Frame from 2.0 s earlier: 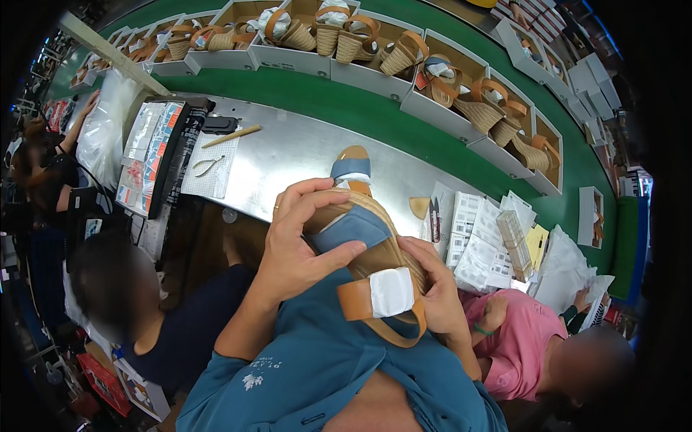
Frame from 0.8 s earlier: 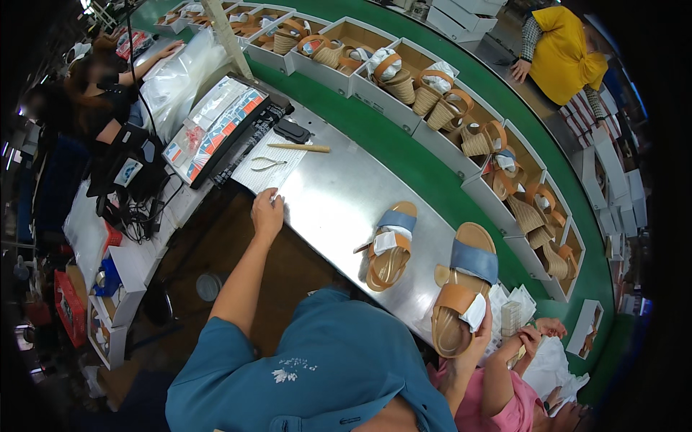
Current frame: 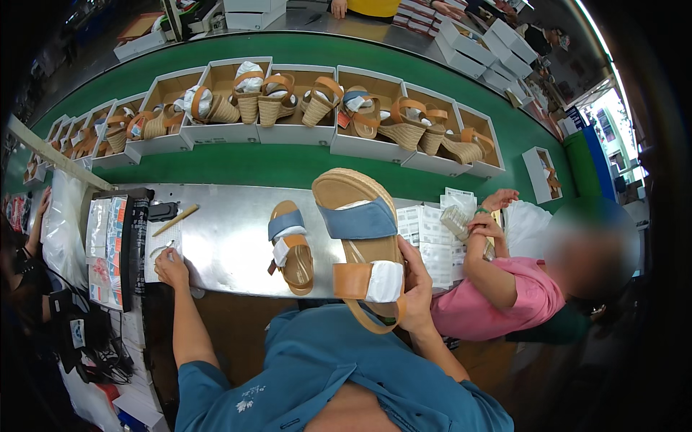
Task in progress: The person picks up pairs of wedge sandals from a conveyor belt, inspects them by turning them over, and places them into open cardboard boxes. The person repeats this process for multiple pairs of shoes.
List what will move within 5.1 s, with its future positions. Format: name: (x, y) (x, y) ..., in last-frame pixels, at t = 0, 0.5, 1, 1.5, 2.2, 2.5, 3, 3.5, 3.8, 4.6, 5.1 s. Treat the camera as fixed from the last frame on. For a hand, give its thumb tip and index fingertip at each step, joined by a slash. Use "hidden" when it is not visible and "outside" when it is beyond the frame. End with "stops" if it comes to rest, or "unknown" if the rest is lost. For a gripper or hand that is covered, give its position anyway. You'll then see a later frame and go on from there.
blue and tan wedge sandal: (362, 246) (354, 248) (339, 257) (331, 256) (316, 272) (311, 269) (304, 262) (296, 258) (297, 254) (299, 260) (340, 212)
left hand: (174, 251)/(171, 251) (170, 238)/(168, 238) (285, 240)/(287, 233) (293, 241)/(293, 232) (283, 213)/(283, 206) (273, 212)/(276, 207) (264, 209)/(266, 197) (249, 201)/(252, 195) (253, 197)/(255, 190) (264, 236)/(273, 220) (214, 238)/(218, 238)
right hand: (373, 287)/(397, 239) (368, 284)/(390, 240) (357, 290)/(370, 246) (350, 293)/(369, 246) (338, 302)/(342, 252) (334, 302)/(341, 251) (325, 300)/(331, 244) (322, 292)/(330, 242) (318, 292)/(330, 241) (344, 292)/(321, 254) (349, 249)/(373, 211)

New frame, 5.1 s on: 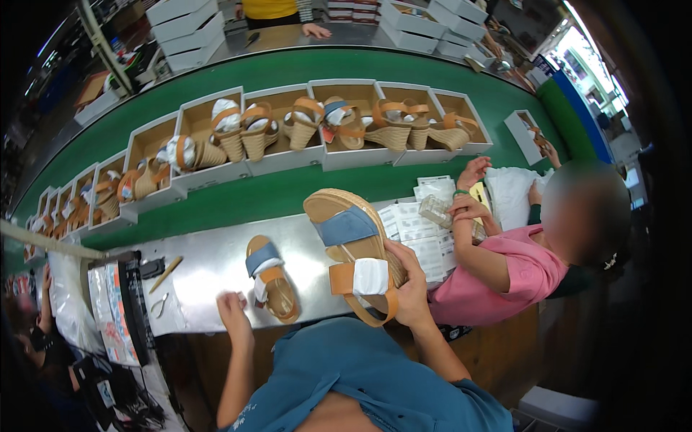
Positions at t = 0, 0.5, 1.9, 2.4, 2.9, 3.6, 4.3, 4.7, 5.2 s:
blue and tan wedge sandal: (355, 251) (484, 114) (497, 94) (447, 81) (369, 71) (368, 44) (372, 27) stops
blue and tan wedge sandal: (271, 279) (267, 278) (216, 218) (350, 13) (322, 70) (355, 38) (359, 26) stops
open white shoebox: (463, 121) (463, 121) (488, 83) (364, 71) (348, 66) (362, 45) (366, 34) stops
open white shoebox: (409, 122) (409, 122) (409, 122) (409, 122) (409, 122) (409, 122) (424, 121) (410, 119) (296, 125)
open white shoebox: (348, 124) (348, 124) (348, 124) (348, 124) (348, 124) (348, 124) (360, 127) (345, 125) (218, 143)
open white shoebox with sandals: (281, 130) (281, 130) (281, 130) (281, 130) (281, 130) (281, 130) (291, 135) (277, 142) (149, 167)
left hand: (230, 293)/(234, 293) (269, 297)/(263, 294) (177, 241)/(163, 233) outside (305, 42)/(298, 29) (299, 212)/(297, 210) (295, 172)/(299, 178) (276, 181)/(280, 187) (143, 207)/(142, 212)
right hand: (370, 282)/(385, 243) (485, 132)/(499, 126) (504, 124)/(497, 126) (410, 96)/(403, 101) (401, 94)/(395, 96) (374, 48)/(377, 53) (395, 116)/(400, 121) (377, 116)/(381, 121) (249, 111)/(252, 125)

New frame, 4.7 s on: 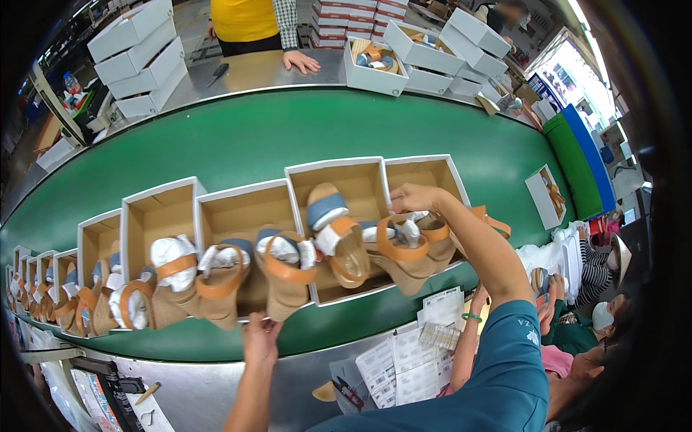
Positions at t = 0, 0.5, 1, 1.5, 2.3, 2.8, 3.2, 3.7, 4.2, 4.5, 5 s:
blue and tan wedge sandal with tag: (435, 240) (435, 240) (435, 240) (221, 263) outside outside outside outside outside outside outside
blue and tan wedge sandal: (487, 227) (487, 227) (291, 263) (265, 252) (330, 392) outside outside outside (281, 404) stops
open white shoebox: (428, 205) (276, 241) (255, 250) stops
open white shoebox: (344, 227) (177, 256) (162, 285) stops
open white shoebox with sandals: (253, 251) (111, 288) stops
left hand: (257, 311)/(263, 314) (111, 349)/(112, 344) (191, 287)/(191, 275) (219, 262)/(230, 259) outside outside outside outside outside outside (162, 426)/(155, 423)
right hand: (388, 208)/(392, 213) (207, 225)/(216, 233) (324, 285)/(326, 268) (265, 256)/(263, 249) outside/(360, 422) outside outside outside (316, 415)/(317, 390) outside outside

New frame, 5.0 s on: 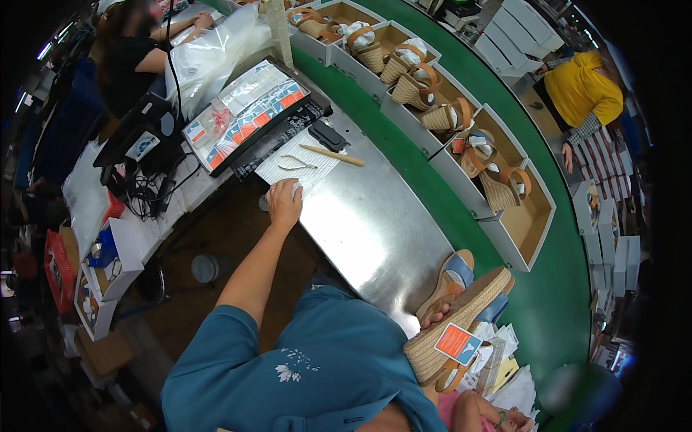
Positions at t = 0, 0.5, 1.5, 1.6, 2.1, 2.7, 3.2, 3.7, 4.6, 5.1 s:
blue and tan wedge sandal with tag: (460, 324) (486, 311) (552, 353) (555, 354) (551, 346) (549, 347) (457, 285) (440, 289) stops
blue and tan wedge sandal: (449, 283) (449, 283) (449, 283) (449, 283) (449, 283) (449, 283) (449, 283) (449, 283) (452, 279) (467, 290)
left hand: (301, 190)/(297, 181) (291, 184)/(289, 183) (455, 326)/(467, 321) (457, 328)/(469, 315) (453, 312)/(464, 306) (455, 309)/(461, 302) (410, 233)/(409, 241) (399, 239)/(399, 251) (415, 268)/(416, 262) (453, 284)/(458, 274)
right hand: (472, 318)/(452, 296) (473, 322)/(450, 287) (465, 333)/(449, 309) (466, 330)/(450, 307) (459, 322)/(445, 301) (460, 325)/(443, 298) (433, 269)/(414, 261) (444, 321)/(464, 310) (447, 316)/(479, 300) (449, 326)/(477, 314)

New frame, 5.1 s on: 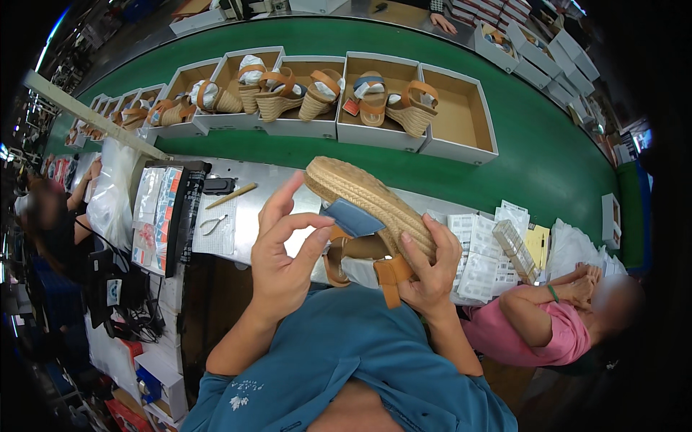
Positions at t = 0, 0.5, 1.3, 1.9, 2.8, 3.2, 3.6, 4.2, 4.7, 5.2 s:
blue and tan wedge sandal with tag: (337, 259) (337, 259) (337, 259) (337, 259) (337, 259) (337, 259) (333, 235) (356, 233) (503, 143) (535, 102)
blue and tan wedge sandal: (370, 221) (364, 240) (349, 240) (367, 250) (370, 238) (376, 239) (492, 157) (480, 125) (511, 125) (511, 125)
left hand: (327, 232)/(326, 220) (320, 216)/(297, 174) (344, 250)/(276, 164) (328, 228)/(287, 168) (350, 236)/(352, 228) (314, 211)/(297, 187) (324, 275)/(306, 258) (349, 262)/(328, 245) (410, 192)/(434, 159) (466, 87)/(492, 57)
right hand: (397, 261)/(403, 234) (402, 278)/(400, 246) (393, 286)/(386, 260) (402, 292)/(402, 255) (397, 280)/(392, 257) (404, 278)/(401, 252) (499, 180)/(513, 166) (484, 138)/(491, 127) (511, 161)/(496, 131) (498, 160)/(507, 136)

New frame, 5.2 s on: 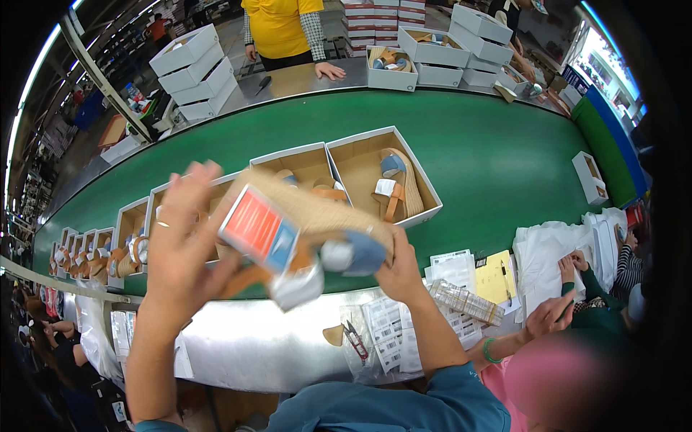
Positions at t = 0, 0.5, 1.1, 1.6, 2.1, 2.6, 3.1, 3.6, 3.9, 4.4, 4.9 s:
blue and tan wedge sandal with tag: (303, 229) (370, 170) (370, 180) (351, 137) (363, 103) (321, 67) (321, 67) (321, 67) (321, 67) (321, 67) hidden
blue and tan wedge sandal: (398, 184) (398, 184) (405, 178) (379, 134) (385, 102) (334, 61) (334, 61) (334, 61) (334, 61) (334, 61) hidden
open white shoebox: (383, 179) (383, 179) (389, 180) (369, 137) (377, 105) (330, 70) stops
blue and tan wedge sandal with tag: (285, 178) (285, 178) (285, 178) (285, 178) (285, 178) (285, 178) (285, 170) (280, 176) (228, 148) (74, 381) (59, 400)
blue and tan wedge sandal: (329, 191) (329, 191) (329, 191) (329, 191) (329, 191) (329, 191) (336, 205) (333, 197) (332, 200) (333, 310) (240, 353)
left hand: (234, 248)/(234, 201) (266, 338)/(262, 323) (308, 368)/(303, 351) (300, 355)/(297, 339) (293, 339)/(290, 324) (290, 261)/(287, 254) (299, 232)/(279, 213) (294, 201)/(300, 207) (275, 207)/(284, 201) (218, 361)/(209, 306) (181, 379)/(144, 360)
right hand: (366, 256)/(372, 219) (380, 191)/(397, 193) (393, 210)/(420, 215) (380, 164)/(402, 166) (377, 124)/(399, 133) (379, 172)/(381, 168) (337, 226)/(360, 195) (344, 200)/(345, 192) (345, 266)/(364, 210) (332, 354)/(358, 307) (267, 387)/(279, 368)

